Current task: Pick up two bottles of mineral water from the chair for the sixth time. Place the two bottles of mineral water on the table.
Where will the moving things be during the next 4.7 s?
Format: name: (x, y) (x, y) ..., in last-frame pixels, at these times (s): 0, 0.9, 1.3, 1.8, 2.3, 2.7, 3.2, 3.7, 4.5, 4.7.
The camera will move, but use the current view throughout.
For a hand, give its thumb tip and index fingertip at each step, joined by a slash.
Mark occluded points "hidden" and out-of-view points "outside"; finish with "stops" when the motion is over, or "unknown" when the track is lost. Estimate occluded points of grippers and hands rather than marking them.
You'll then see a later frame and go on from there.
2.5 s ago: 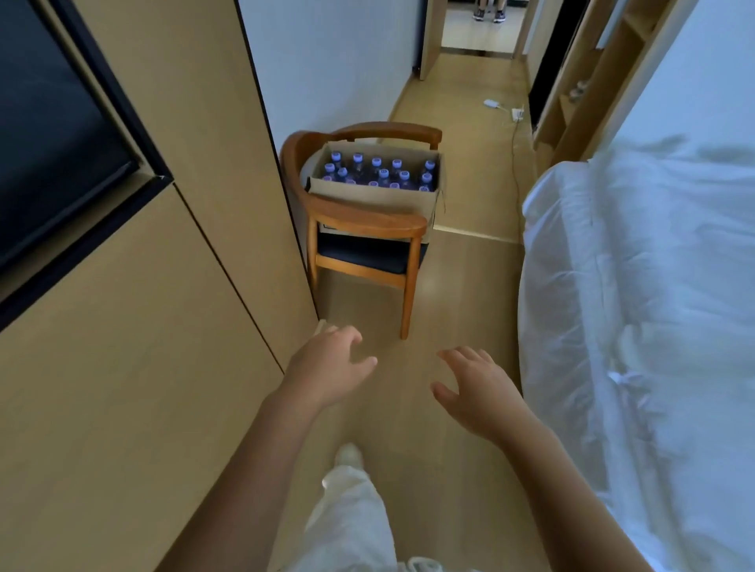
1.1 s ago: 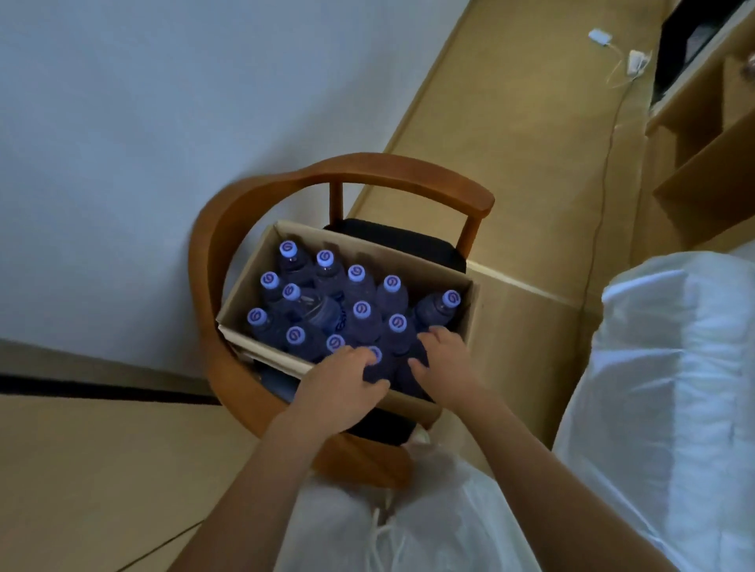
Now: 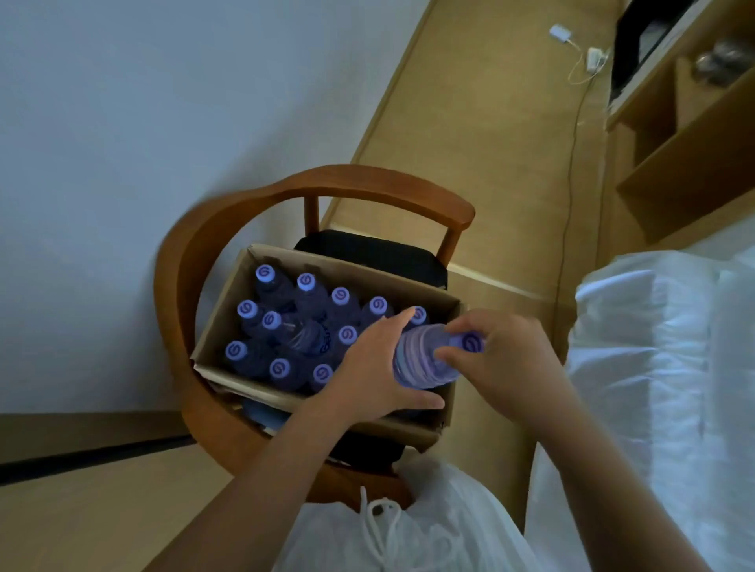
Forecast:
clear water bottle with purple cap: (429, 354) (205, 359) (264, 361) outside hidden hidden hidden hidden hidden hidden
clear water bottle with purple cap: hidden (383, 352) (401, 352) outside hidden hidden hidden hidden hidden hidden
left hand: (444, 395)/(416, 305) (258, 393)/(228, 371) (331, 383)/(300, 351) outside unknown
right hand: (435, 345)/(433, 329) (363, 347)/(377, 331) (398, 344)/(416, 322) outside unknown

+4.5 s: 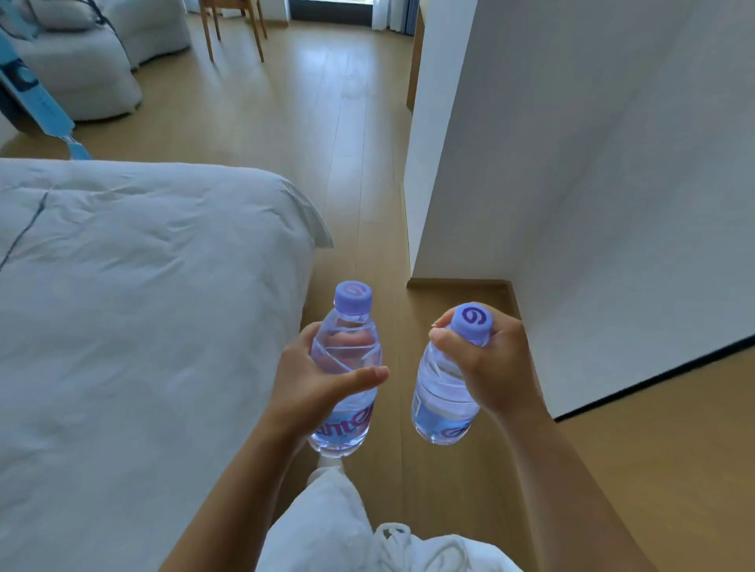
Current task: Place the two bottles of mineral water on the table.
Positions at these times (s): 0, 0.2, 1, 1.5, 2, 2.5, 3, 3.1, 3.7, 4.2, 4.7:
clear water bottle with purple cap: (346, 370) (310, 253) (337, 70) (328, 28) outside outside outside outside outside outside outside
clear water bottle with purple cap: (451, 376) (399, 266) (390, 66) (375, 35) outside outside outside outside outside outside outside
left hand: (387, 379)/(360, 333) (340, 257)/(327, 233) (356, 63)/(341, 64) (341, 22)/(334, 26) outside outside outside outside outside outside outside
right hand: (428, 329)/(436, 335) (385, 230)/(392, 235) (382, 51)/(383, 55) (371, 22)/(371, 27) outside outside outside outside outside outside outside

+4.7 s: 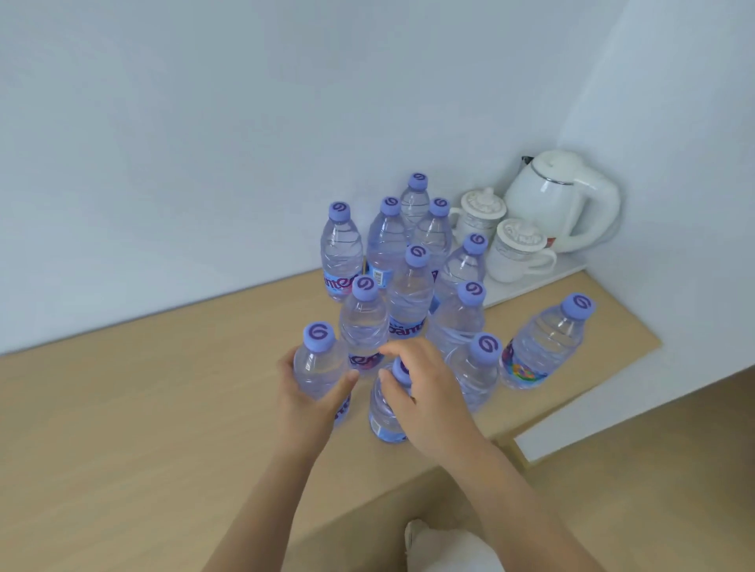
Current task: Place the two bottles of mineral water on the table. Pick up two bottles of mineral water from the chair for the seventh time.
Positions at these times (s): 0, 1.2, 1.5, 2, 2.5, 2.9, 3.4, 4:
left hand: (354, 374)/(316, 348) outside outside outside outside outside outside outside
right hand: (380, 368)/(375, 348) outside outside outside outside outside outside outside

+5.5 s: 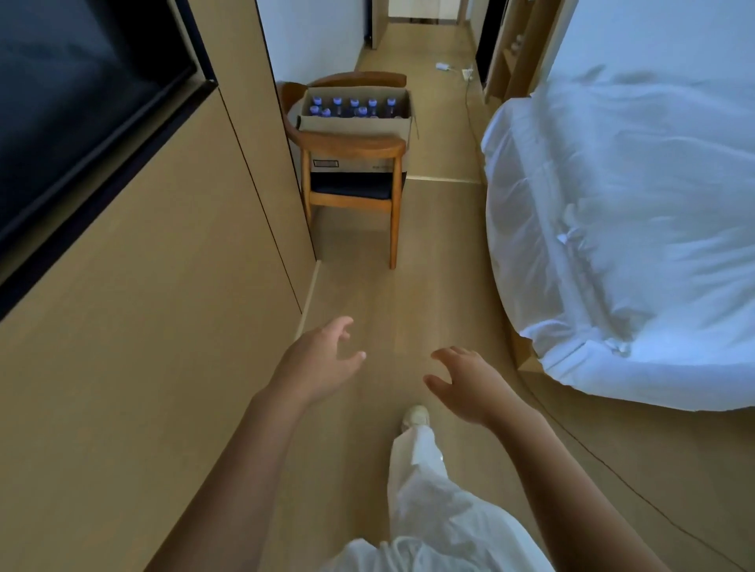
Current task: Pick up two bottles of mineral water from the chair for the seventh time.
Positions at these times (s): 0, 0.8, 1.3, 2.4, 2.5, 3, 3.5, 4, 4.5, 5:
clear water bottle with purple cap: hidden (397, 114) (397, 114) (393, 120) (393, 105) (369, 42) (324, 70) (346, 87) (344, 71) (308, 118)
clear water bottle with purple cap: hidden (374, 118) (374, 118) (374, 118) (374, 118) (374, 127) (373, 136) (374, 94) (363, 45) (315, 77)
left hand: (363, 347)/(350, 311) (360, 135)/(350, 127) (362, 85)/(356, 81) (372, 85)/(363, 92) (374, 86)/(364, 91) (382, 61)/(369, 44) (339, 58)/(324, 64) (359, 77)/(347, 74) (360, 58)/(341, 67) (325, 97)/(299, 113)
right hand: (422, 371)/(428, 346) (399, 149)/(401, 149) (385, 95)/(388, 97) (388, 111)/(396, 113) (388, 97)/(397, 98) (372, 10)/(374, 19) (364, 131)/(370, 135) (368, 91)/(366, 87) (350, 42)/(353, 37) (297, 71)/(301, 74)

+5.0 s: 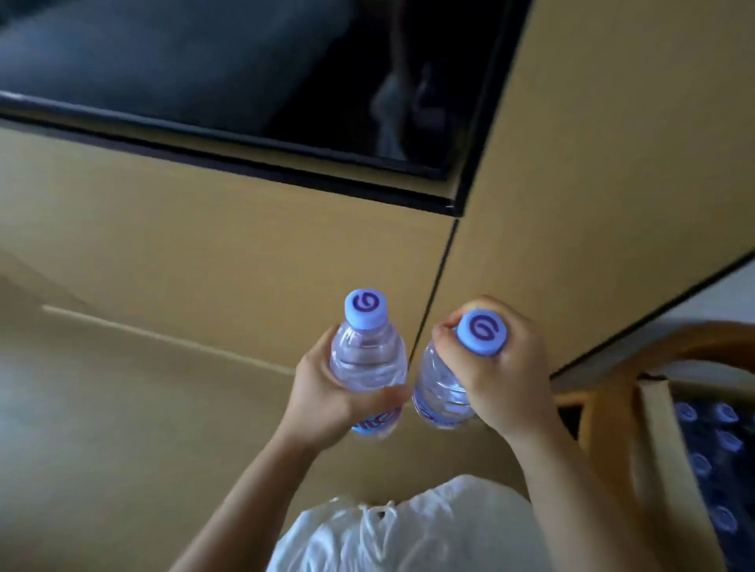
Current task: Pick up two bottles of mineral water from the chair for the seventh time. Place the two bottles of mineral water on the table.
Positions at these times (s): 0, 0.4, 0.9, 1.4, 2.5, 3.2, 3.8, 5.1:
clear water bottle with purple cap: (369, 366) outside outside outside outside outside outside outside
clear water bottle with purple cap: (454, 375) (115, 348) outside outside outside outside outside outside
left hand: (404, 400)/(379, 348) (75, 400)/(47, 384) outside outside outside outside outside outside
right hand: (438, 333)/(452, 343) (50, 331)/(78, 332) outside outside outside outside outside outside

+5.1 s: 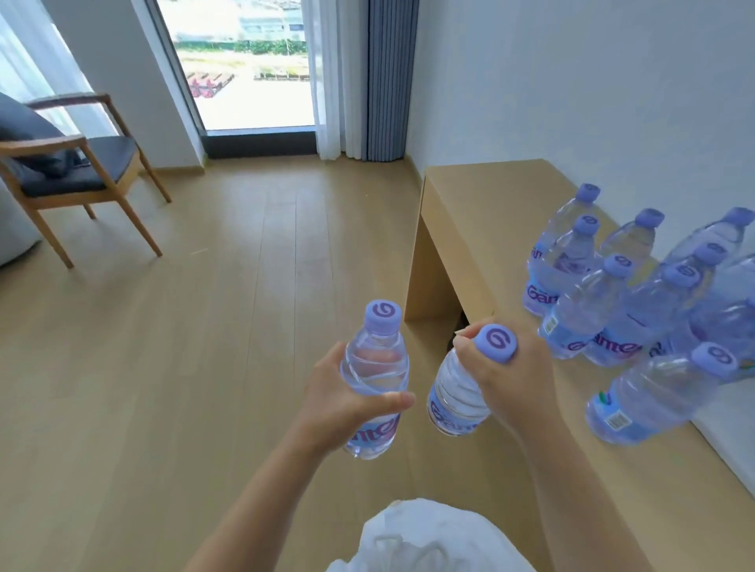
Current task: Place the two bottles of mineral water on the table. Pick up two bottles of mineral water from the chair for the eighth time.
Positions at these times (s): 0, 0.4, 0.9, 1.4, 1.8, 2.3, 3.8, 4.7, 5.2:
clear water bottle with purple cap: (375, 381) (433, 248) (505, 165) (580, 175) (626, 201) (621, 209) hidden hidden hidden
clear water bottle with purple cap: (467, 383) (494, 254) (521, 201) (579, 142) (651, 199) (655, 228) hidden hidden hidden
left hand: (408, 403)/(384, 359) (457, 255)/(441, 237) (520, 169)/(519, 165) (590, 179)/(582, 185) (640, 206)/(639, 201) (644, 218)/(659, 201) outside unknown
right hand: (454, 338)/(462, 343) (489, 223)/(497, 231) (523, 182)/(530, 195) (600, 119)/(602, 135) (670, 181)/(673, 190) (677, 207)/(701, 227) outside unknown

